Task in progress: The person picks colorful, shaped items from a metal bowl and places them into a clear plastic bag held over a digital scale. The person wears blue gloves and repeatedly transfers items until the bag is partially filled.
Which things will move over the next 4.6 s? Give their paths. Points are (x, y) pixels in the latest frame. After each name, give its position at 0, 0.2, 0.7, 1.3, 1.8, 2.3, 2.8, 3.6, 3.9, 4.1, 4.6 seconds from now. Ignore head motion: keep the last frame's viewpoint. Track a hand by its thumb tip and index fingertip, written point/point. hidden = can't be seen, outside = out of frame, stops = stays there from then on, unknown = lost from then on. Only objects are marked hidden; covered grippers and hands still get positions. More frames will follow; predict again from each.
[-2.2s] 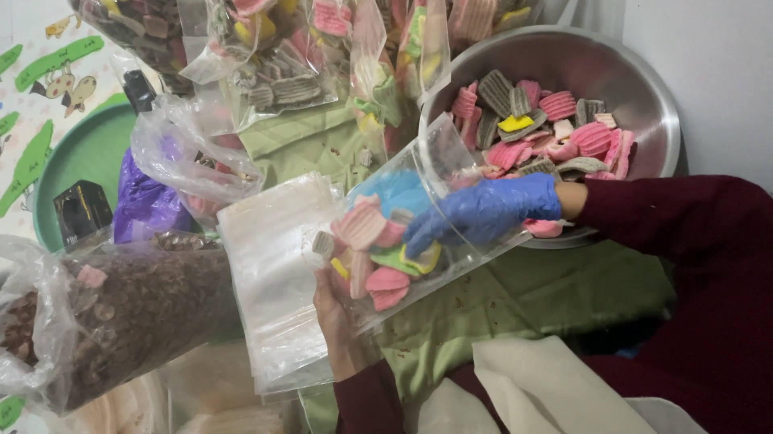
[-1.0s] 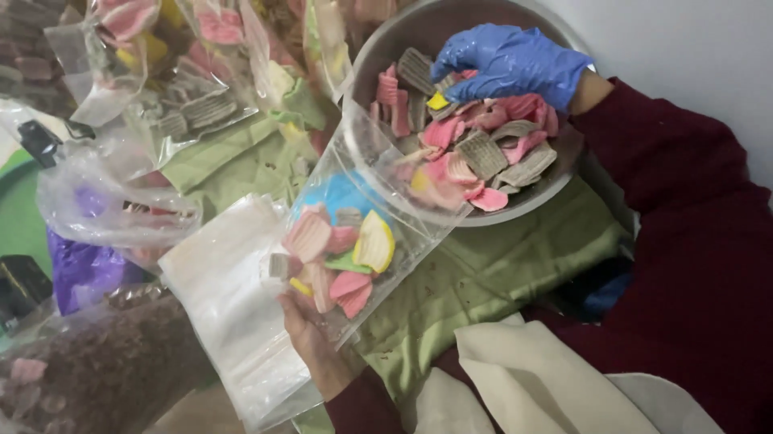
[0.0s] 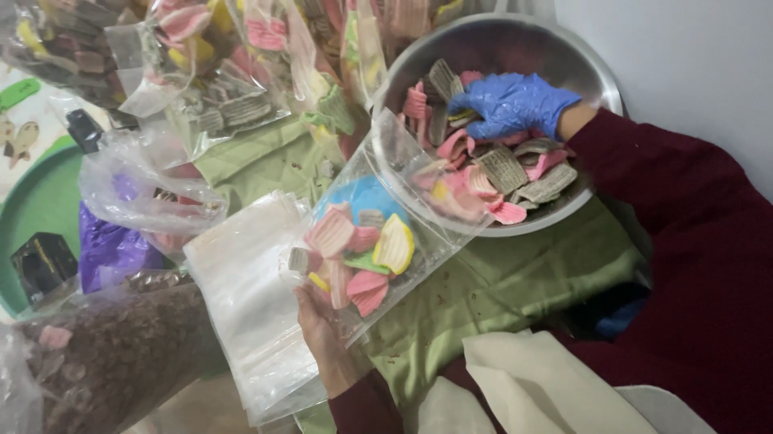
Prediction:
gray and yellow ridged chips: (464, 118) (464, 118) (466, 123) (452, 115) (472, 155) (451, 156) (459, 131) (406, 195) (392, 196) (383, 203) (369, 207)
right hand: (470, 134)/(452, 112) (465, 133)/(452, 115) (473, 136)/(463, 117) (459, 112)/(455, 107) (490, 164)/(459, 155) (458, 141)/(444, 143) (495, 143)/(448, 120) (400, 191)/(398, 184) (399, 197)/(385, 182) (400, 200)/(382, 187) (403, 205)/(377, 183)

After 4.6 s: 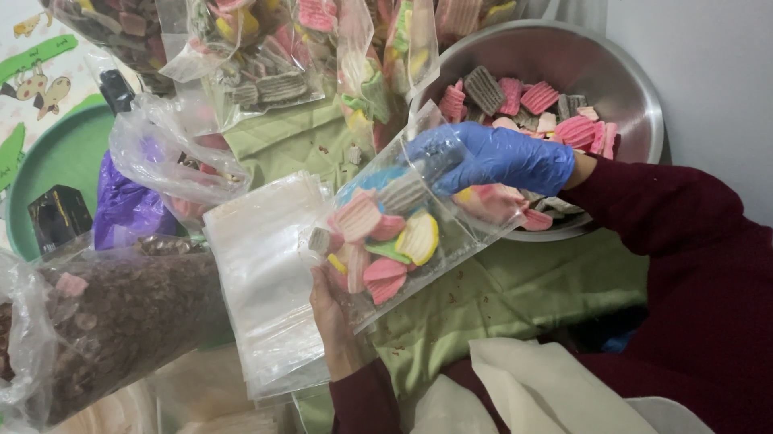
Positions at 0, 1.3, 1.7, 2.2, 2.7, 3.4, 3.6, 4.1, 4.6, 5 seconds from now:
gray and yellow ridged chips: (406, 192) (406, 199) (402, 199) stops
left hand: (312, 265)/(337, 251) (310, 265)/(339, 251) (311, 264)/(338, 251) (311, 266)/(337, 253) (315, 264)/(342, 250) (323, 262)/(344, 238) stops
right hand: (434, 197)/(412, 172) (435, 197)/(419, 180) (440, 203)/(421, 188) (441, 212)/(419, 196) (451, 201)/(416, 185) (531, 88)/(515, 73) (532, 104)/(521, 76) (549, 105)/(537, 91) (528, 103)/(530, 97) (514, 134)/(491, 127)

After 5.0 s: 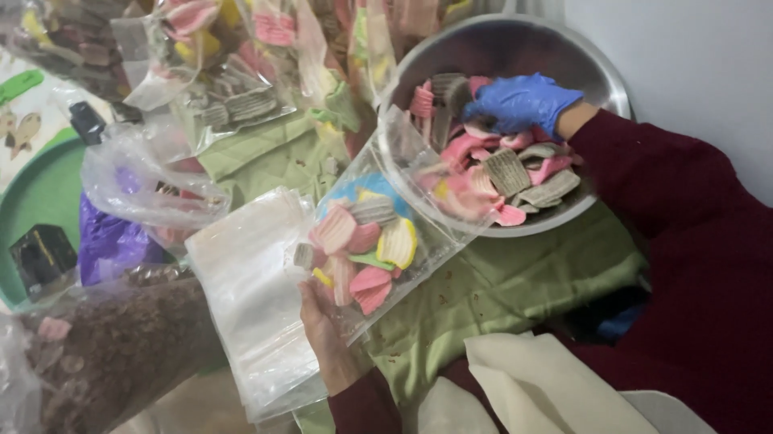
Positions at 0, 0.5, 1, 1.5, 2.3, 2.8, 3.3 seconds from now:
pale pink ridged chip: (481, 129) (489, 128) (488, 123) (441, 145) (374, 190) (365, 199) (364, 193)
right hand: (485, 129)/(461, 124) (499, 141)/(475, 122) (497, 120)/(483, 114) (455, 150)/(435, 125) (400, 180)/(386, 175) (407, 191)/(387, 182) (476, 82)/(461, 81)

